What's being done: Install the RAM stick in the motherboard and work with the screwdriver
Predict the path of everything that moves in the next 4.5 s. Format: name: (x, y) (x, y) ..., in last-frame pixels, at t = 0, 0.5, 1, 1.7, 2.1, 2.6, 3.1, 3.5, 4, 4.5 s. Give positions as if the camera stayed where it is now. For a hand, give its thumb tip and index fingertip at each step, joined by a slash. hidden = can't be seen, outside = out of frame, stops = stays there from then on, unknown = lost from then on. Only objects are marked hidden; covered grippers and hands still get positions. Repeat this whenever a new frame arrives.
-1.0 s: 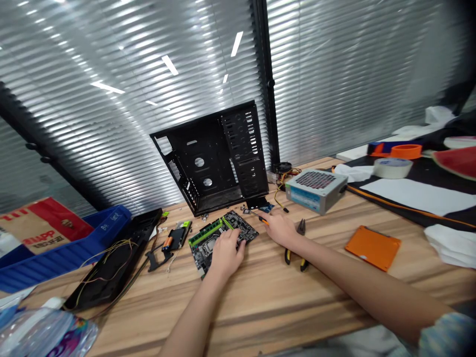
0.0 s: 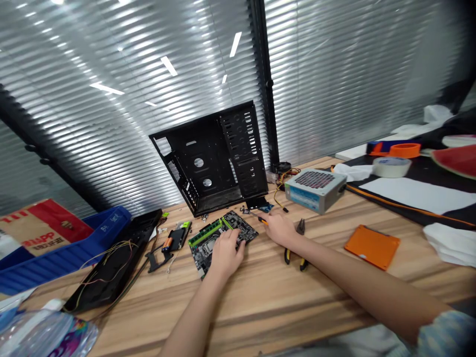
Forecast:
orange and black screwdriver: (262, 219) (262, 219) (261, 220) (248, 217) stops
cluster of small metal screws: (245, 210) (245, 210) (245, 210) (229, 207) (228, 207) (227, 204) (220, 202) (221, 197) (220, 198) (218, 204)
left hand: (242, 241)/(242, 234) (242, 241)/(242, 233) (241, 242)/(241, 234) (241, 243)/(241, 234) (242, 243)/(242, 234) (242, 242)/(242, 234) (242, 243)/(243, 235) (243, 244)/(244, 236) (249, 247)/(250, 240) (250, 247)/(250, 241)
right hand: (269, 225)/(259, 216) (268, 225)/(259, 217) (267, 225)/(258, 215) (252, 220)/(245, 212) stops

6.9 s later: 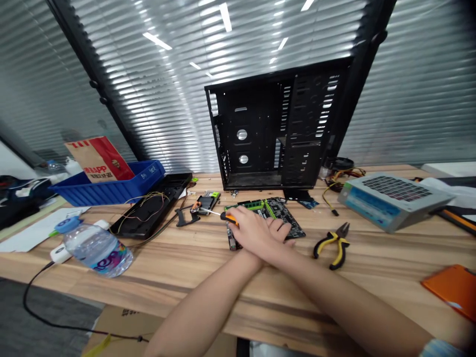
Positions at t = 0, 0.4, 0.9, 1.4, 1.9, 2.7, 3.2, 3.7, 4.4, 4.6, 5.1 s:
orange and black screwdriver: (228, 217) (239, 206) (242, 208) (242, 206) (244, 201) (314, 203) (326, 203) (323, 208) (327, 211) stops
cluster of small metal screws: (198, 206) (217, 199) (221, 203) (221, 202) (223, 196) (277, 180) (286, 185) (285, 196) (285, 201) stops
left hand: (292, 242)/(289, 227) (290, 245)/(289, 227) (291, 244)/(291, 229) (289, 242)/(293, 231) (289, 241)/(292, 225) (290, 241)/(292, 231) (285, 236)/(290, 232) (277, 236)/(290, 231) stops
right hand: (235, 224)/(228, 217) (244, 211)/(239, 206) (245, 213)/(242, 206) (246, 211)/(242, 206) (245, 205)/(243, 200) (316, 209)/(314, 202) (326, 207)/(323, 201) (323, 211)/(321, 208) (329, 214)/(325, 210) stops

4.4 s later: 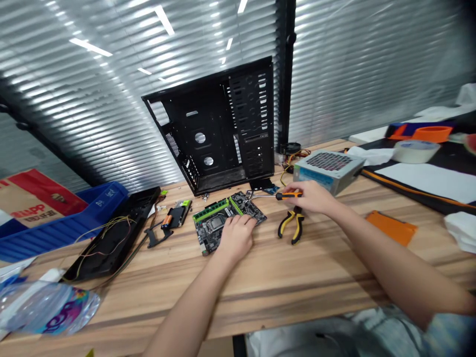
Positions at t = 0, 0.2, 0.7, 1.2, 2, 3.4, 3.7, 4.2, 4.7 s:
orange and black screwdriver: (283, 195) (284, 196) (284, 195) (284, 196) (285, 200) (286, 187) (286, 185) (292, 179) (288, 185)
cluster of small metal screws: (249, 195) (249, 196) (249, 196) (249, 196) (249, 201) (251, 186) (250, 181) (255, 164) (247, 172)
right hand: (285, 198)/(282, 195) (285, 198)/(282, 194) (285, 198)/(282, 194) (286, 199)/(282, 195) (287, 204)/(283, 200) (288, 192)/(286, 187) (287, 190)/(287, 184) (290, 179)/(292, 177) (289, 185)/(288, 181)

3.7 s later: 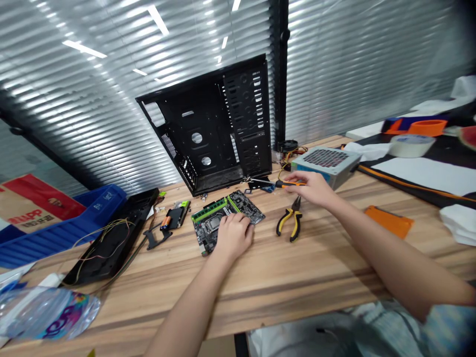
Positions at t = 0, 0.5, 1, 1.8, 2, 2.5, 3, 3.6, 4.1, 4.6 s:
cluster of small metal screws: (247, 180) (252, 163) (244, 171) (240, 171) (243, 167) (246, 168) (254, 158) (253, 153) (254, 161) (252, 164)
right hand: (284, 188)/(284, 182) (287, 177)/(289, 175) (286, 183)/(285, 179) (285, 184)/(281, 183) (286, 182)/(282, 183) (283, 186)/(281, 187) (285, 185)/(284, 182) (279, 186)/(278, 186) (278, 186)/(280, 188) (280, 190)/(281, 189)

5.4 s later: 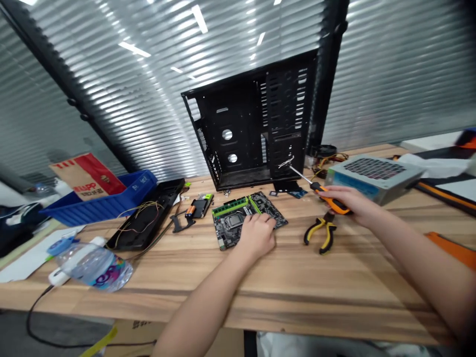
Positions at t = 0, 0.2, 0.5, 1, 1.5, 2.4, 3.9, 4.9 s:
orange and black screwdriver: (321, 191) (321, 192) (320, 192) (319, 192) (318, 192) (305, 198) (303, 198) (303, 202)
cluster of small metal screws: (286, 163) (286, 163) (285, 163) (284, 164) (286, 161) (276, 171) (271, 177) (274, 188)

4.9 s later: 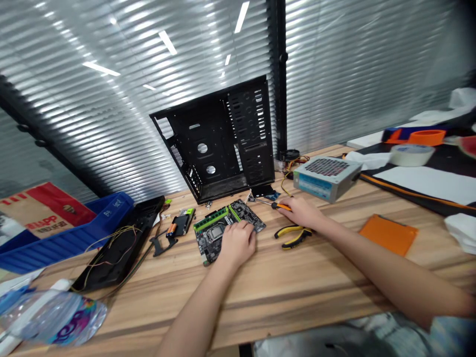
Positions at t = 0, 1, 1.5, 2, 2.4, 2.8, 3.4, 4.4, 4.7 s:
left hand: (253, 233)/(253, 233) (253, 233)/(252, 234) (253, 233)/(253, 233) (253, 233)/(253, 233) (253, 233)/(253, 234) (253, 234)/(253, 235) (253, 234)/(253, 234) (254, 234)/(251, 225) (256, 232)/(250, 221)

